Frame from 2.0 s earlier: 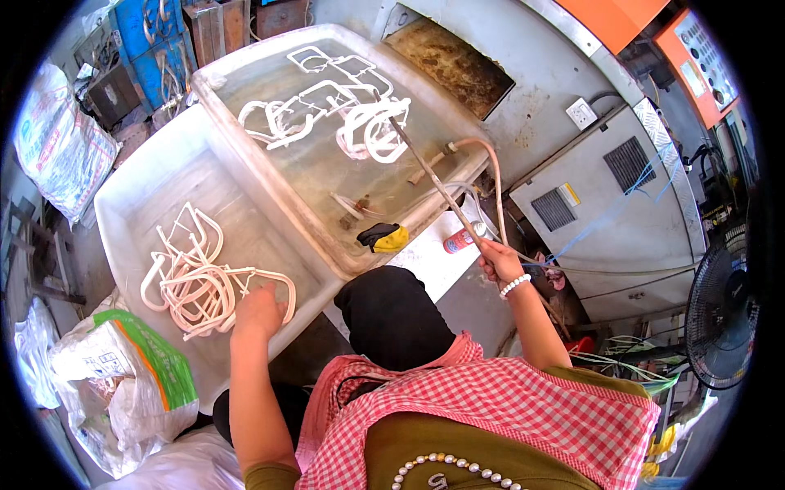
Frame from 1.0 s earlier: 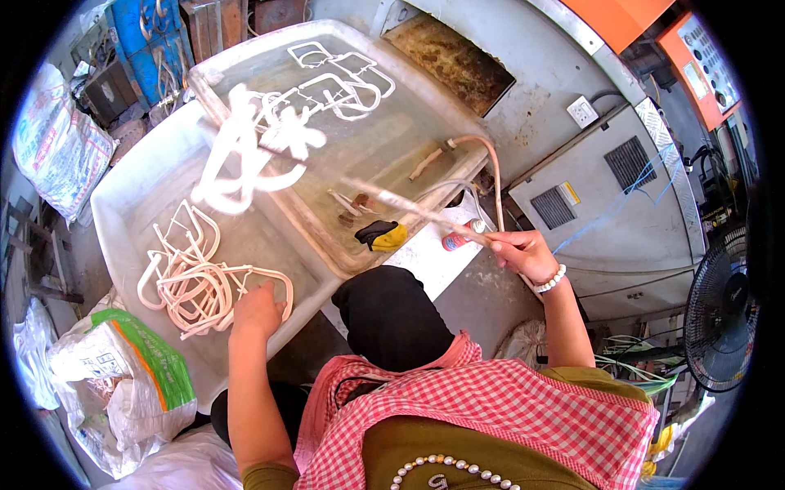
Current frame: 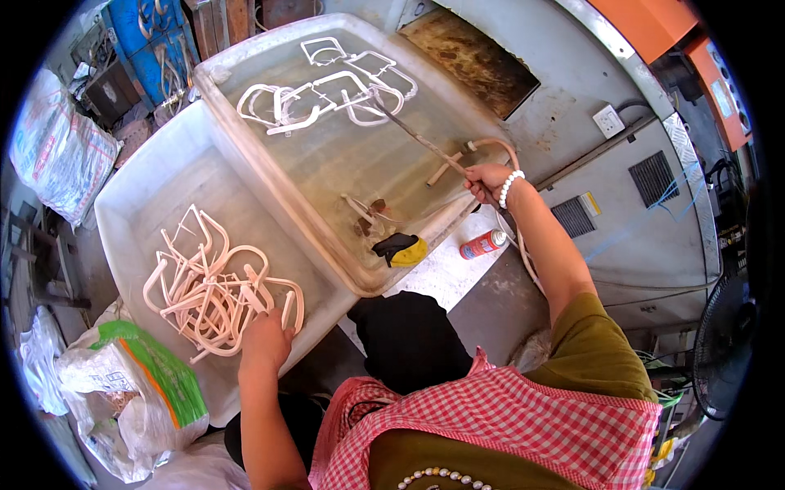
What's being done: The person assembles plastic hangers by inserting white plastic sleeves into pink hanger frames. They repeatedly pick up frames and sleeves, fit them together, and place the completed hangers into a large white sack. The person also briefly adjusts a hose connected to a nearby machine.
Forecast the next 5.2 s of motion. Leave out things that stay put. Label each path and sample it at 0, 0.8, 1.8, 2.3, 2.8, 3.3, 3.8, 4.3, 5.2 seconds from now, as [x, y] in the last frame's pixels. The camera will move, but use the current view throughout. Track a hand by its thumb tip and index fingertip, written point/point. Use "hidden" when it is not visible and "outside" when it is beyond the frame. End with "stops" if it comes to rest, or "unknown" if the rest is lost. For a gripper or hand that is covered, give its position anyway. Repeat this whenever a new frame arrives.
long thin stick: [423, 142] [394, 111] [355, 124] [324, 161] [395, 150] [409, 98] [349, 96] [358, 75] [312, 194]
pale plastic frame pair on a runner: [357, 97] [369, 79] [295, 72] [286, 112] [273, 117] [284, 102] stops
small pale plastic frame: [323, 50] [323, 50] [323, 50] [323, 50] [323, 50] [323, 50] [323, 50] [323, 35] [176, 192]
left hand: [292, 332]/[278, 316] [288, 336]/[275, 324] [290, 333]/[274, 324] [292, 331]/[277, 320] [295, 332]/[279, 321] [293, 334]/[278, 324] [289, 345]/[275, 332] [294, 346]/[280, 330] [304, 333]/[292, 324]
right hand: [465, 175]/[467, 179] [407, 161]/[407, 159] [397, 153]/[396, 144] [378, 191]/[376, 185] [491, 175]/[484, 164] [450, 121]/[452, 123] [376, 132]/[375, 132] [393, 134]/[393, 129] [504, 223]/[490, 209]

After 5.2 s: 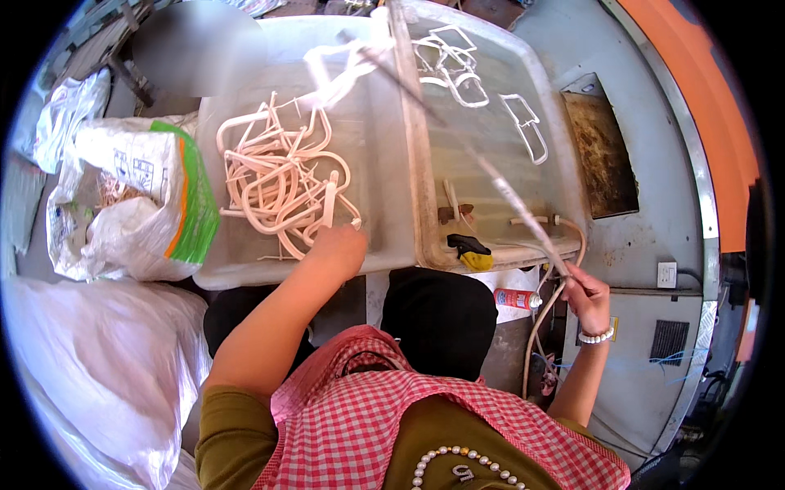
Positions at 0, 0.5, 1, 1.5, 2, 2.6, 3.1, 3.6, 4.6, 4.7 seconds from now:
long thin stick: [472, 156] [460, 131] [357, 160] [346, 183] stops
small pale plastic frame: [347, 67] [285, 126] [285, 126] [285, 126] hidden hidden hidden hidden hidden hidden
bunch of pale pink plastic hanger frames: hidden hidden hidden [243, 173] [278, 149] [263, 181] [301, 187] [313, 176] [212, 187] [215, 187]
thin plastic runner scrap: hidden hidden hidden hidden hidden [313, 130] [359, 99] [257, 88] [316, 148] [319, 154]
left hand: [357, 258]/[351, 244] [352, 251]/[349, 238] [250, 195]/[238, 179] [208, 178]/[199, 168] [256, 184]/[237, 158] [231, 148]/[236, 148] [228, 139]/[241, 135] [243, 144]/[255, 145] [297, 187]/[296, 186] [296, 185]/[293, 183]
right hand: [569, 282]/[566, 265] [585, 228]/[579, 208] [410, 206]/[407, 196] [236, 191]/[250, 191] [303, 128]/[288, 135] [372, 159]/[359, 156] [415, 127]/[416, 133] [338, 116]/[320, 120] [342, 158]/[342, 154] [342, 175]/[346, 174]

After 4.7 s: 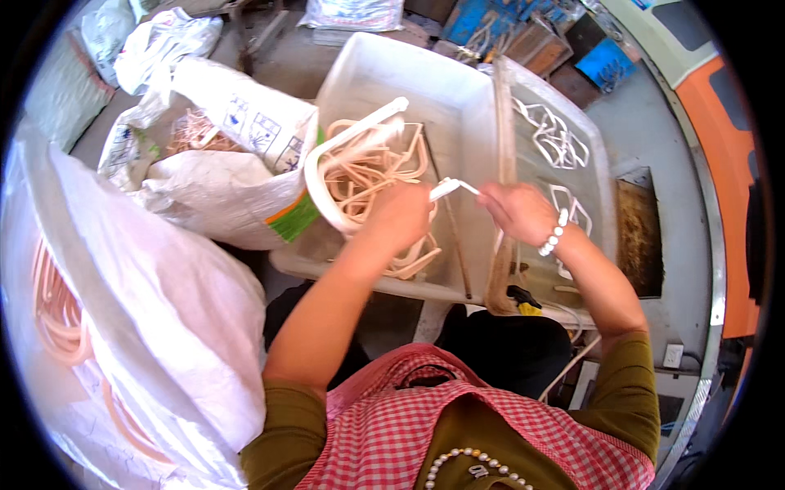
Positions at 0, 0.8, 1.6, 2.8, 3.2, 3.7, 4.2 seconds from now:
bunch of pale pink plastic hanger frames: [350, 178] [357, 173] [403, 198] [377, 180] [382, 177] [407, 204] [425, 200]
pale pink hanger frame pair: hidden hidden [439, 190] [474, 191] [457, 248] [427, 207] hidden
thin plastic runner scrap: hidden hidden hidden [439, 150] [447, 147] [456, 143] [464, 140]
left hand: [433, 204]/[427, 201] [364, 128]/[368, 130] [435, 162]/[430, 172] [404, 188]/[401, 185] [415, 170]/[409, 165] [431, 177]/[430, 170] [448, 191]/[452, 185]
right hand: [483, 209]/[481, 210] [419, 191]/[440, 205] [437, 186]/[435, 194] [485, 192]/[482, 189] [431, 211]/[432, 220] [435, 165]/[408, 173] [468, 133]/[453, 132]

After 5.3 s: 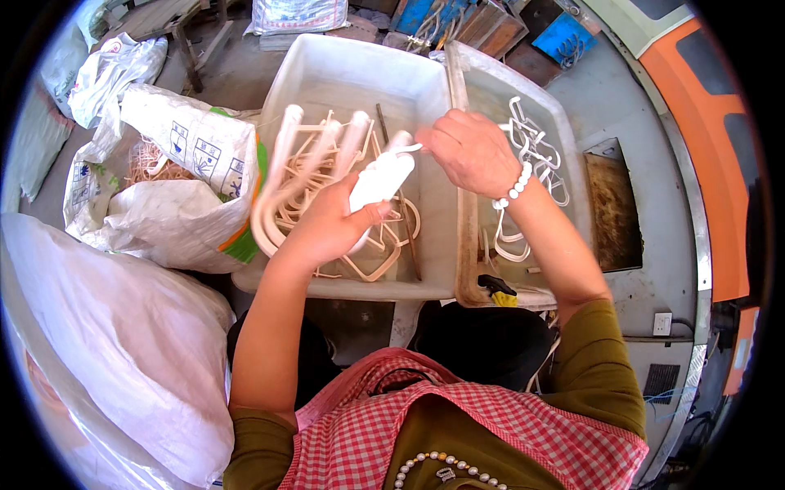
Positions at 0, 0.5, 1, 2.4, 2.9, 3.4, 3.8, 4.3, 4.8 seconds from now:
bunch of pale pink plastic hanger frames: [343, 186] [319, 194] [320, 198] [325, 202] [363, 216] [366, 215] [371, 216] [334, 195] [319, 187]
pale pink hanger frame pair: hidden hidden hidden [434, 192] [413, 200] [414, 219] [423, 219] [452, 161] [465, 154]
thin plastic runner scrap: [412, 147] [443, 178] hidden hidden hidden hidden hidden hidden hidden
left hand: [384, 206]/[381, 188] [378, 195]/[365, 184] [336, 163]/[337, 163] [339, 167]/[345, 168] [367, 180]/[377, 177] [355, 205]/[360, 190] [372, 222]/[372, 196] [379, 206]/[359, 187] [354, 175]/[341, 164]
right hand: [431, 148]/[424, 141] [500, 145]/[472, 139] [378, 107]/[376, 118] [460, 180]/[451, 190] [391, 243]/[390, 207] [446, 187]/[446, 150] [448, 193]/[450, 178] [444, 173]/[454, 178] [454, 181]/[457, 181]

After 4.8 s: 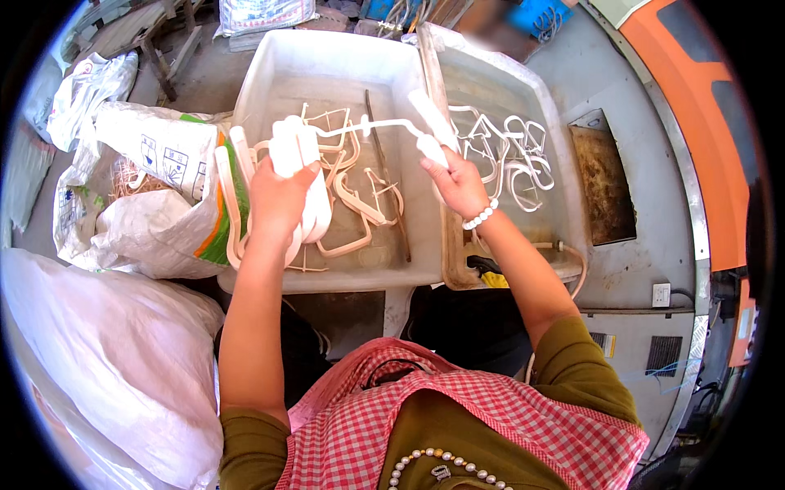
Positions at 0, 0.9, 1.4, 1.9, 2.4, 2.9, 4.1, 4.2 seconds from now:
bunch of pale pink plastic hanger frames: [285, 184] [334, 202] [357, 201] [354, 206] [377, 218] [305, 179] [372, 255] [376, 259]
pale pink hanger frame pair: [433, 132] [429, 169] [397, 178] hidden hidden hidden hidden hidden
thin plastic runner scrap: [364, 126] hidden hidden [327, 133] [375, 113] [405, 282] hidden hidden
left hand: [317, 167]/[305, 157] [351, 188]/[347, 174] [366, 189]/[366, 172] [372, 203]/[363, 174] [393, 230]/[388, 188] [367, 193]/[345, 173] [385, 233]/[389, 216] [388, 241]/[392, 224]
right hand: [423, 162]/[428, 161] [415, 140]/[413, 150] [377, 152]/[339, 157] [374, 164]/[360, 138] [397, 155]/[386, 146] [409, 261]/[415, 300] [378, 249]/[361, 234] [383, 257]/[364, 240]

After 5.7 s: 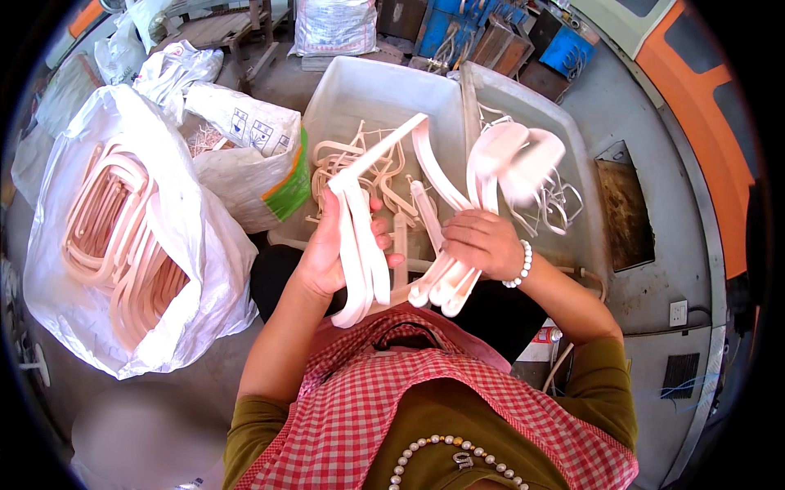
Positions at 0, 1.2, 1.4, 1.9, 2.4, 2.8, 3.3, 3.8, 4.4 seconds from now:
bunch of pale pink plastic hanger frames: [423, 227] [410, 267] [438, 277] [330, 255] hidden [103, 203] [97, 216] [82, 186] [93, 193]
large white sack of hangers: [135, 233] [135, 233] [135, 233] [135, 233] [135, 233] [135, 228] [149, 231] [137, 216] [140, 236]
left hand: [321, 188]/[380, 205] [420, 285]/[468, 243] [454, 319]/[511, 273] [454, 406]/[533, 216] unknown
right hand: [455, 260]/[445, 243] [389, 270]/[372, 249] [401, 283]/[379, 255] [324, 153]/[303, 65] [255, 125]/[257, 73] [192, 171]/[212, 132] [152, 119]/[162, 111] [114, 65]/[122, 62] [46, 231]/[28, 231]

